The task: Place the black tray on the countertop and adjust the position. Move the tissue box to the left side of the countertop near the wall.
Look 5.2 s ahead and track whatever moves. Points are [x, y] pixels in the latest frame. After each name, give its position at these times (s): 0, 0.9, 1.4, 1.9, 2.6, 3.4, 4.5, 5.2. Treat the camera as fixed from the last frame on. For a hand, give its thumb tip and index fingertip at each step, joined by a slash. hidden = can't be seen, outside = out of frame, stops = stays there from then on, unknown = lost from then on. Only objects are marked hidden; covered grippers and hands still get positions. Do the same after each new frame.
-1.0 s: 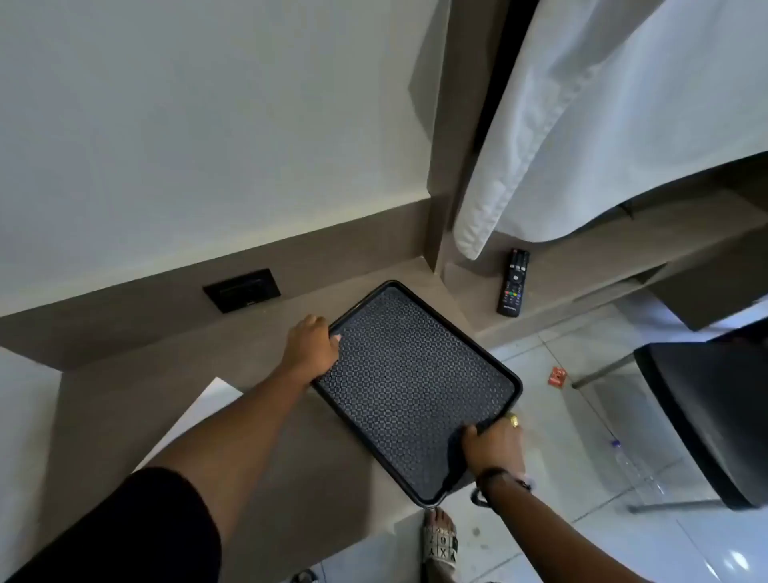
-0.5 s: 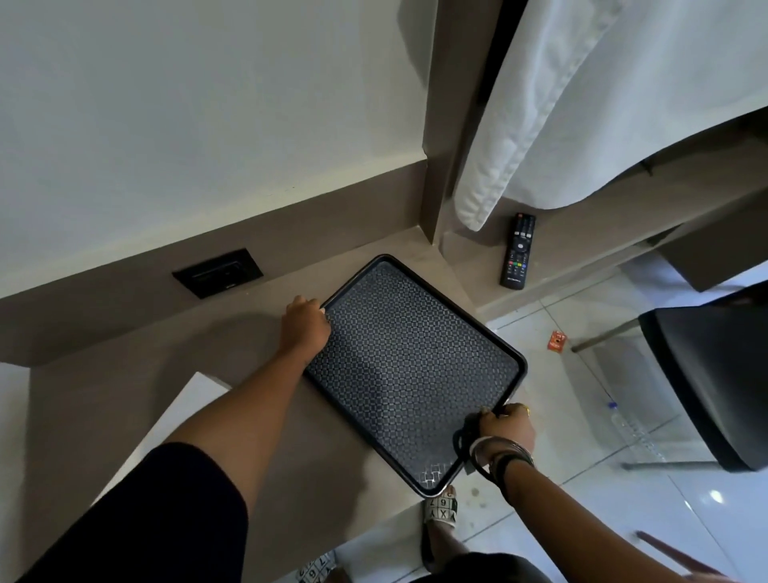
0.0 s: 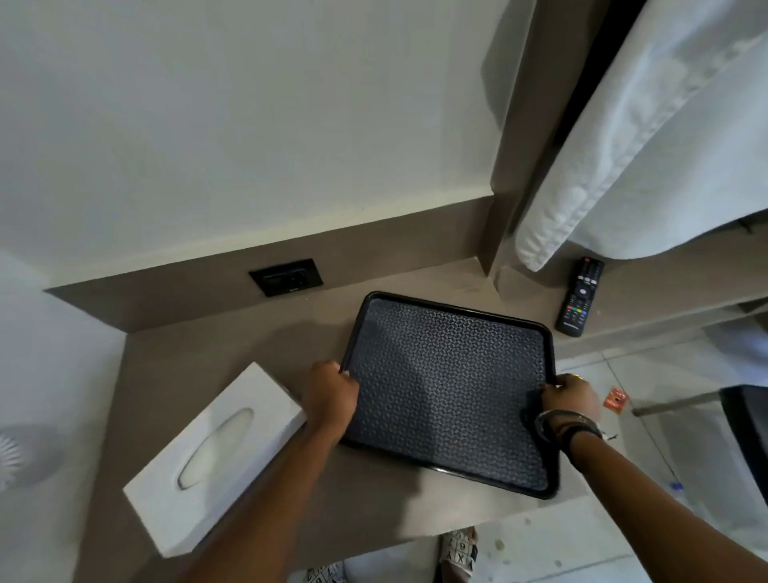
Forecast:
black textured tray: [450, 388] [429, 411] [431, 409] [428, 391] [404, 333] stops
white tissue box: [216, 454] [216, 454] [216, 454] [216, 454] [216, 454] [216, 454] [130, 440] [128, 419]
left hand: [342, 378]/[342, 390] [339, 456]/[327, 462] [454, 562]/[413, 495] [447, 529]/[407, 471] [424, 449]/[387, 401] [336, 432]/[291, 390] [214, 415]/[127, 388] [198, 388]/[134, 384]
right hand: [547, 391]/[545, 391] [511, 379]/[524, 363] [491, 543]/[492, 480] [472, 510]/[478, 451] [439, 425]/[447, 382] [399, 491]/[402, 434] [330, 498]/[333, 449] [333, 498]/[334, 449]

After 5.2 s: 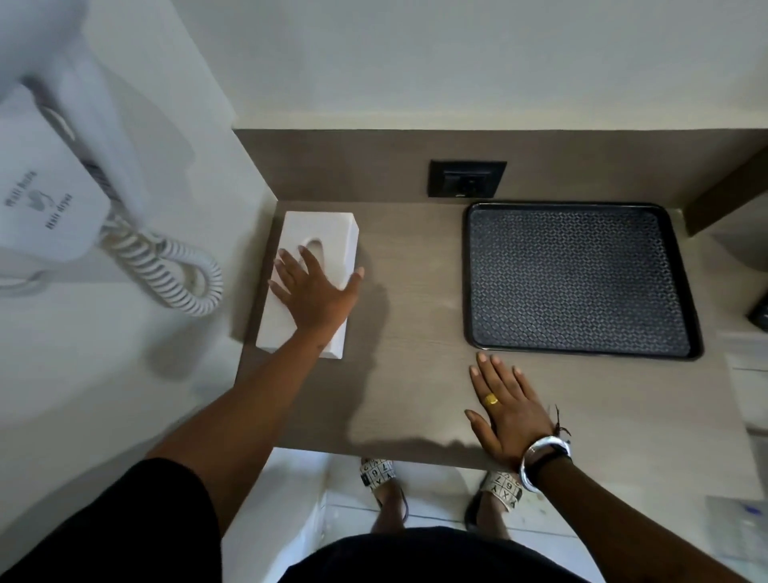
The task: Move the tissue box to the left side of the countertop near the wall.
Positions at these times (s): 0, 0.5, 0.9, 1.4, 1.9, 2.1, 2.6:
white tissue box: [310, 280] [308, 278] [297, 260] [289, 246] stops
left hand: [360, 271]/[299, 249] [356, 325]/[323, 283] [345, 299]/[314, 263] [340, 283]/[307, 248] [334, 283]/[306, 248] [324, 282]/[301, 247] [332, 286]/[297, 248]

